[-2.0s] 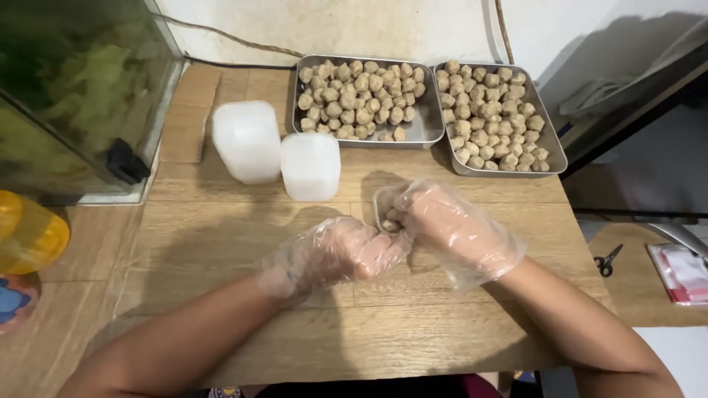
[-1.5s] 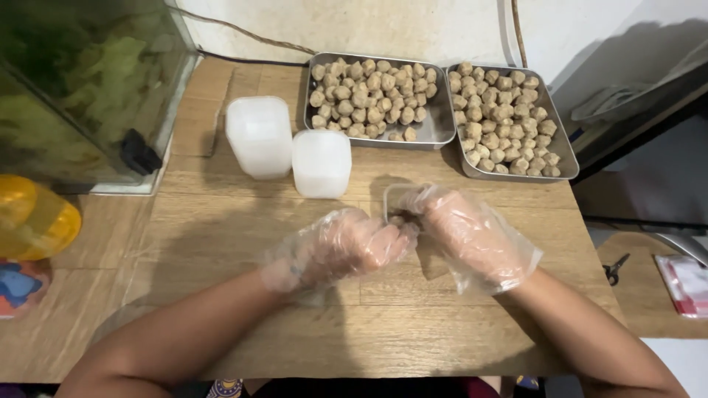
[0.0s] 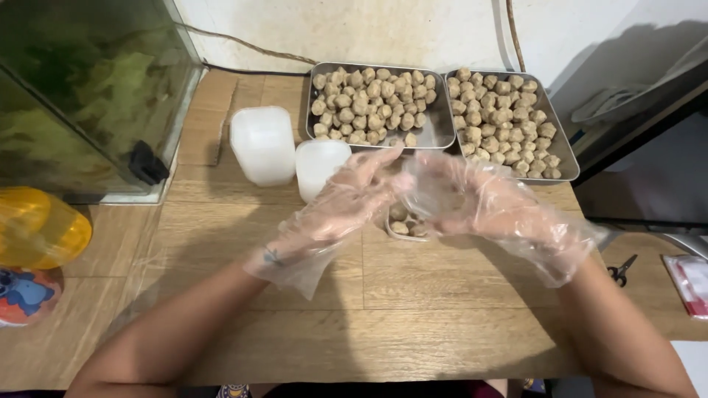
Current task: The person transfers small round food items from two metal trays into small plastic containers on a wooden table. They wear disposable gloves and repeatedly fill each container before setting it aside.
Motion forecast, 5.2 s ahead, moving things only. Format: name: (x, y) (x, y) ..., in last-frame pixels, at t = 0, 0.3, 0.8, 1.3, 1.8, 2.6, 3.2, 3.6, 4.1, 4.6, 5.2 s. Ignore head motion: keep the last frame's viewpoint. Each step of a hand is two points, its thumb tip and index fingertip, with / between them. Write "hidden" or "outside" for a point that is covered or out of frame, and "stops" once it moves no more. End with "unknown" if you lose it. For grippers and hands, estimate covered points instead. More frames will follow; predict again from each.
small clear plastic container: (408, 219) (409, 220) (428, 231) (525, 324) hidden hidden hidden hidden hidden hidden hidden
clear plastic lid: (427, 190) (410, 214) (429, 226) (526, 321) hidden hidden hidden hidden hidden hidden hidden
small clear plastic container: hidden hidden hidden hidden hidden (328, 107) (413, 222) (414, 218) (411, 216) stops
pair of round meatballs: hidden hidden hidden hidden hidden hidden (389, 118) (408, 194) (427, 200) (405, 226) (405, 226)
left hand: (410, 187)/(403, 152) (397, 217)/(394, 206) (411, 225)/(413, 207) (393, 177)/(411, 162) (262, 144)/(251, 151) (224, 77)/(287, 74) (416, 258)/(410, 252) (412, 252)/(416, 242) (414, 254)/(402, 254) (411, 250)/(406, 248) (398, 244)/(408, 240)
right hand: (432, 236)/(425, 146) (411, 247)/(398, 180) (408, 227)/(400, 151) (373, 59)/(373, 46) (408, 131)/(405, 123) (424, 138)/(413, 132) (395, 143)/(388, 128) (404, 193)/(394, 190) (417, 233)/(406, 220) (423, 153)/(420, 143) (403, 135)/(406, 123)

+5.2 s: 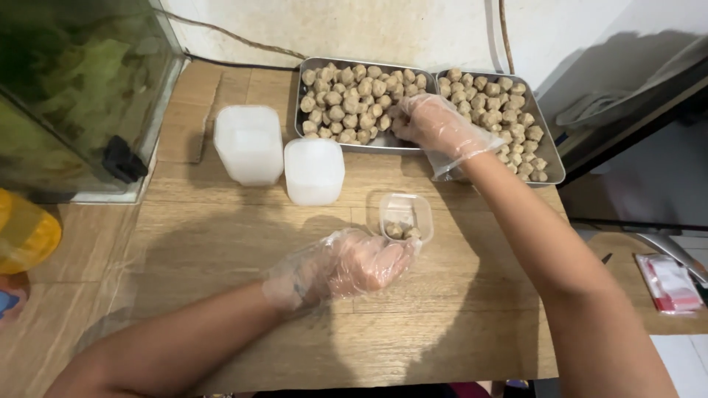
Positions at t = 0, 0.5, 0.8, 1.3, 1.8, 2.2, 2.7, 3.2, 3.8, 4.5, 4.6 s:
small clear plastic container: (405, 219) (404, 216) (404, 216) (407, 215) (414, 218) (414, 218) (414, 218) (412, 222) (467, 266) (506, 307) hidden
clear plastic lid: hidden hidden hidden hidden hidden (330, 166) (417, 192) (414, 213) (468, 262) (506, 305) hidden
pair of round meatballs: (397, 116) (405, 212) (402, 216) (406, 217) (409, 214) (409, 214) hidden hidden hidden hidden hidden
left hand: (397, 249)/(407, 245) (398, 237)/(404, 235) (420, 251)/(402, 252) (419, 237)/(409, 237) (346, 197)/(363, 134) (349, 197)/(361, 124) (425, 242)/(431, 157) (369, 236)/(386, 180) (434, 256)/(438, 232) (202, 120)/(200, 90) (227, 136)/(238, 145)
right hand: (397, 135)/(401, 124) (396, 203)/(412, 221) (386, 188)/(398, 212) (417, 192)/(420, 220) (428, 184)/(426, 177) (427, 187)/(430, 176) (412, 235)/(421, 149) (422, 244)/(407, 179) (411, 167)/(412, 131) (392, 75)/(391, 86) (392, 89)/(391, 95)

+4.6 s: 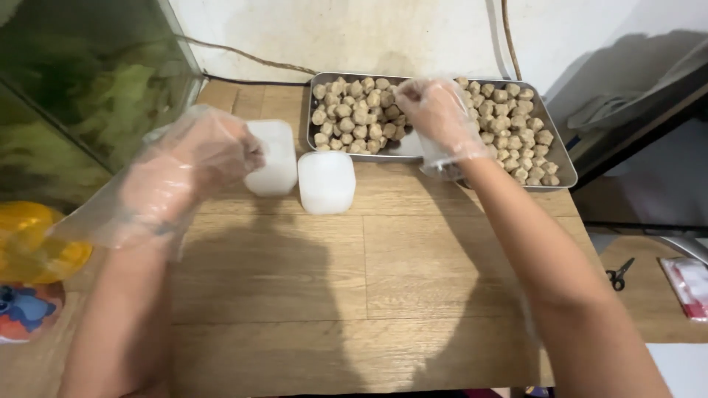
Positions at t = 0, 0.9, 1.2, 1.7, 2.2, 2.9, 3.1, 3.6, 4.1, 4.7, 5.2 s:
small clear plastic container: hidden (334, 106) (430, 249) (428, 245) (412, 218) (415, 214) (412, 215) stops
pair of round meatballs: hidden hidden hidden (388, 124) (413, 165) (413, 212) (412, 217) (412, 229) stops
pair of round meatballs: hidden hidden hidden hidden hidden hidden hidden hidden (408, 112) (409, 217) (410, 216)
left hand: (238, 149)/(248, 157) (316, 177)/(339, 188) (428, 279)/(428, 272) (432, 288)/(427, 279) (421, 259)/(413, 252) (421, 251)/(416, 246) (414, 251)/(411, 248) (421, 283)/(413, 274) (413, 261)/(421, 249) (409, 245)/(412, 248) (404, 239)/(414, 238)
right hand: (394, 98)/(394, 104) (453, 159)/(456, 151) (448, 172)/(448, 159) (391, 144)/(382, 125) (403, 185)/(397, 164) (414, 225)/(409, 214) (416, 229)/(416, 224) (408, 133)/(398, 119) (401, 141)/(401, 135) (392, 248)/(383, 232) (406, 255)/(391, 236)

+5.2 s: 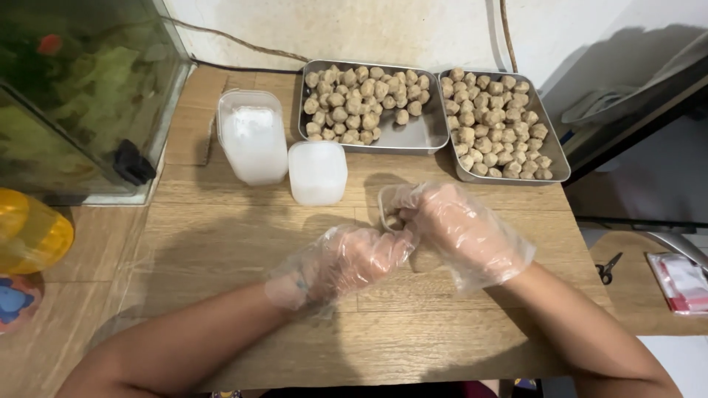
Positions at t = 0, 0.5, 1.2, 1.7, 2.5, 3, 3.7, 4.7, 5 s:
small clear plastic container: (400, 210) (410, 213) (410, 213) (410, 213) (410, 213) (410, 213) (410, 213) (413, 214) (428, 230)
clear plastic lid: hidden hidden (341, 168) (342, 167) (346, 169) (435, 164) (399, 191) (419, 206) (433, 227)
left hand: (397, 235)/(407, 233) (359, 219)/(375, 177) (364, 200)/(371, 116) (359, 195)/(367, 124) (364, 161)/(365, 138) (394, 164)/(414, 117) (386, 186)/(391, 171) (388, 208)/(386, 188) (409, 223)/(411, 199)
right hand: (399, 251)/(384, 232) (421, 175)/(445, 182) (429, 162)/(430, 153) (400, 188)/(400, 169) (400, 180)/(398, 166) (389, 198)/(391, 132) (393, 228)/(397, 130) (409, 251)/(399, 190) (407, 228)/(404, 161)

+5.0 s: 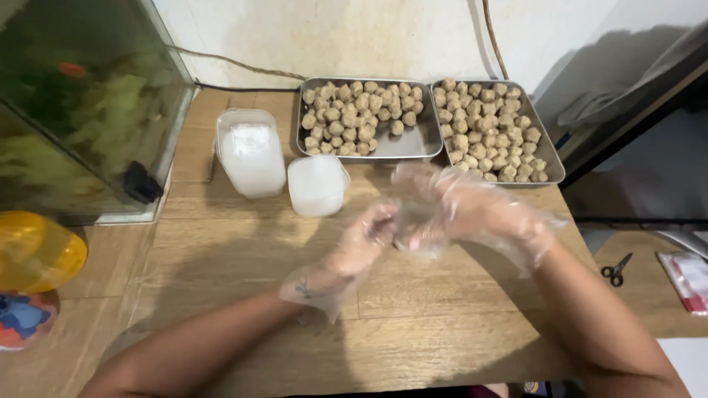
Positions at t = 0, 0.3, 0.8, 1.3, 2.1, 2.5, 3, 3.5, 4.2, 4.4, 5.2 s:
small clear plastic container: (418, 232) (498, 297) (498, 297) hidden hidden hidden hidden hidden hidden hidden hidden
clear plastic lid: (419, 228) (499, 294) (499, 294) hidden hidden hidden hidden hidden hidden hidden hidden
small clear plastic container: (247, 137) (247, 137) (247, 137) (248, 137) (249, 134) (245, 132) (234, 117) (412, 252) (406, 235) stops
pair of round meatballs: hidden hidden hidden hidden hidden hidden hidden (399, 132) (400, 244) (401, 244) (406, 246)
left hand: (406, 227)/(407, 203) (438, 274)/(445, 266) (314, 155)/(329, 167) (247, 166)/(242, 160) (244, 166)/(238, 180) (248, 145)/(226, 164) (260, 126)/(265, 108) (392, 231)/(413, 222) (401, 265)/(386, 265) (399, 270)/(383, 267) (399, 262)/(391, 259)
right hand: (400, 231)/(396, 167) (386, 152)/(394, 101) (326, 76)/(325, 86) (396, 145)/(395, 147) (397, 137)/(397, 128) (385, 165)/(402, 145) (401, 134)/(402, 138) (399, 138)/(401, 136) (399, 249)/(394, 243) (404, 255)/(401, 255) (411, 122)/(408, 117)

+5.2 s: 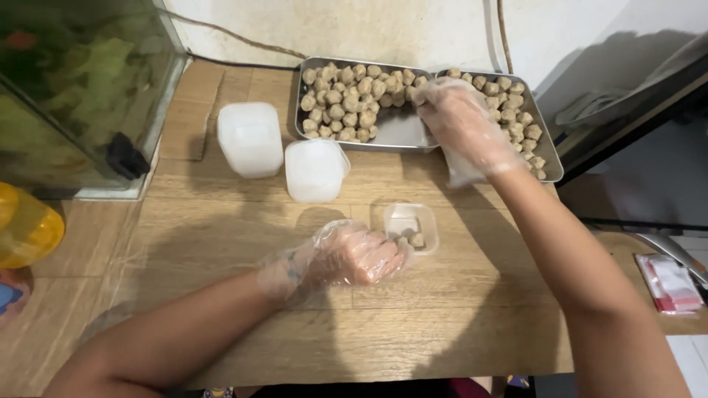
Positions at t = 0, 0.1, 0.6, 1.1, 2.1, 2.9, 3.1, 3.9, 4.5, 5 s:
small clear plastic container: (410, 229) (412, 228) (411, 227) (411, 228) (413, 224) (413, 224) (413, 224) (404, 228) (531, 321) hidden
clear plastic lid: hidden hidden hidden hidden hidden (365, 158) (393, 188) (404, 220) (532, 318) hidden
pair of round meatballs: hidden (415, 90) (410, 82) (415, 221) (410, 222) (410, 222) hidden hidden hidden hidden
left hand: (404, 255)/(395, 251) (402, 253)/(392, 250) (400, 250)/(395, 245) (402, 258)/(394, 251) (386, 183)/(376, 121) (362, 142)/(368, 118) (380, 186)/(386, 140) (384, 217)/(388, 207) (428, 263)/(438, 230) (403, 201)/(415, 186)
right hand: (417, 114)/(414, 108) (410, 104)/(411, 95) (401, 98)/(402, 93) (427, 251)/(419, 235) (439, 183)/(434, 177) (404, 204)/(415, 154) (381, 232)/(410, 150) (402, 262)/(399, 208) (390, 102)/(399, 71) (388, 151)/(389, 128)

